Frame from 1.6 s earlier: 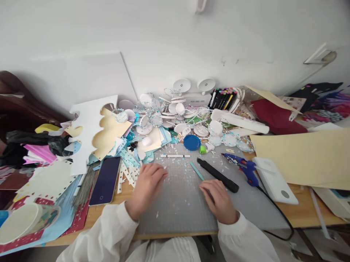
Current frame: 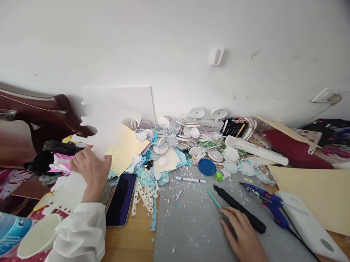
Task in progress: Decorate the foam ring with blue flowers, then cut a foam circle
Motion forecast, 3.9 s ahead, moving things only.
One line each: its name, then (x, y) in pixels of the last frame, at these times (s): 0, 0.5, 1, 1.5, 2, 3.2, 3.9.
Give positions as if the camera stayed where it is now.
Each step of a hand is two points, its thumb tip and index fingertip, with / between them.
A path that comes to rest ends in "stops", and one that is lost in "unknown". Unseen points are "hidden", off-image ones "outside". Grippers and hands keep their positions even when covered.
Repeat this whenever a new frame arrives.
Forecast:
white foam board with cutouts: (107, 130) (143, 141) (168, 220) (158, 259) outside (162, 257) (168, 241)
white marker pen: (191, 179) (191, 179) hidden hidden hidden (199, 164) (226, 192)
white marker cap: (179, 178) (179, 178) hidden hidden hidden hidden (206, 195)
left hand: (106, 155)/(91, 146) (108, 181)/(99, 162) (103, 237)/(117, 213) outside/(109, 247) outside/(103, 255) outside/(127, 242) (121, 251)/(137, 227)
right hand: (222, 222)/(219, 210) (245, 218)/(238, 208) (242, 212)/(234, 203) (191, 177)/(191, 172) unknown

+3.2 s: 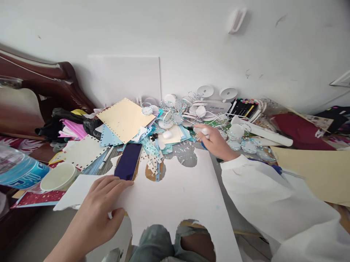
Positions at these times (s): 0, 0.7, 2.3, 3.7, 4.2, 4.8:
white foam board with cutouts: (164, 198) (169, 192) (162, 189) stops
white marker pen: (203, 132) (227, 152) (286, 211) (247, 189) (244, 175) (241, 159)
white marker cap: hidden (208, 154) (162, 147) (164, 136) hidden hidden
left hand: (115, 204)/(133, 184) (127, 193)/(142, 176) (166, 148)/(165, 156) (163, 141)/(162, 145) unknown
right hand: (201, 135)/(193, 131) (221, 140)/(213, 152) (263, 192)/(260, 190) (227, 184)/(230, 179) unknown

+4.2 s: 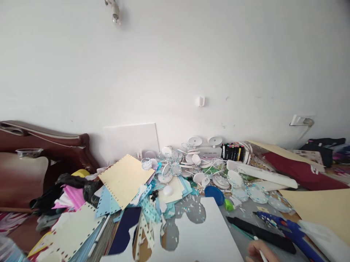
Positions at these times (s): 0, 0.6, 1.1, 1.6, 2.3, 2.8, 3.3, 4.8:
white marker pen: (264, 247) (252, 223) (207, 219) (218, 218) (215, 221) (217, 220) (214, 223) (210, 235)

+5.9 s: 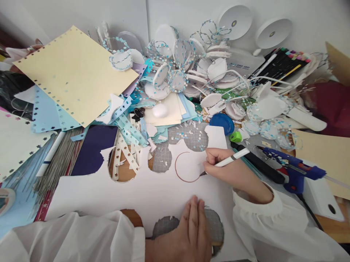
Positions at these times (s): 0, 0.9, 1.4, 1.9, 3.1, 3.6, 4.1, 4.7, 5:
white marker pen: (227, 161) (233, 154) (228, 154) (235, 154) (253, 209) (286, 204) (280, 221) (270, 230) (250, 202)
white marker cap: hidden hidden hidden hidden (196, 189) (198, 182) (199, 176) (202, 183) (203, 185)
left hand: (208, 243)/(208, 214) (210, 241)/(208, 212) (209, 242)/(209, 213) (207, 239)/(207, 215) (259, 242)/(212, 230) (176, 135)/(173, 140) (209, 186)/(200, 183) (217, 223)/(204, 223) (211, 184)/(198, 182)
right hand: (207, 165)/(218, 167) (210, 151)/(222, 157) (206, 147)/(218, 156) (211, 139)/(219, 149) (235, 212)/(232, 220) (302, 199)/(267, 194) (313, 253)/(285, 242) outside (260, 229)/(253, 213)

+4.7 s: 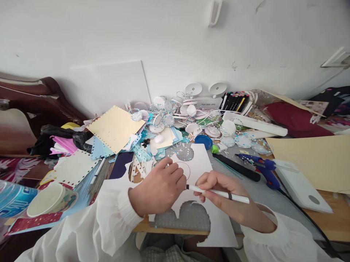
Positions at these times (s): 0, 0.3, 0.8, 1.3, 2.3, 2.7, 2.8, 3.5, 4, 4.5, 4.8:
white marker pen: (218, 193) (214, 184) (181, 141) (183, 146) stops
black utility knife: (237, 167) (237, 167) (229, 162) (236, 165) (211, 195) (208, 190) (212, 189) (217, 155) (211, 157) stops
white marker cap: (182, 174) (185, 177) (181, 161) (178, 151) stops
left hand: (181, 184)/(177, 188) (183, 170)/(179, 173) (175, 145)/(177, 135) (175, 182)/(175, 162) (206, 193)/(205, 199) (205, 186)/(203, 191) (203, 181)/(202, 189) (212, 249)/(214, 204) (211, 219)/(216, 207) stops
right hand: (205, 193)/(208, 197) (204, 186)/(202, 180) (241, 171)/(235, 165) (238, 173)/(237, 164) (216, 205)/(203, 189) (212, 206)/(204, 183) (231, 212)/(208, 180) (202, 151)/(200, 148) (193, 158)/(194, 160) (192, 159)/(192, 160) (190, 160)/(191, 161)

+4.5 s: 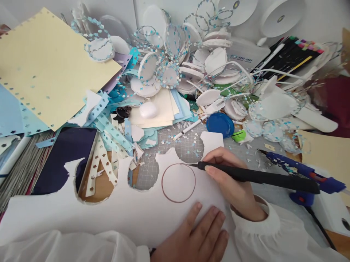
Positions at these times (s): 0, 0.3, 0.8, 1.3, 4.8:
black utility knife: (256, 177) (259, 181) (259, 180) (265, 185) (210, 261)
right hand: (207, 164)/(206, 164) (204, 165)/(204, 166) (201, 162)/(205, 169) (206, 164)/(211, 175) (184, 234)/(176, 222)

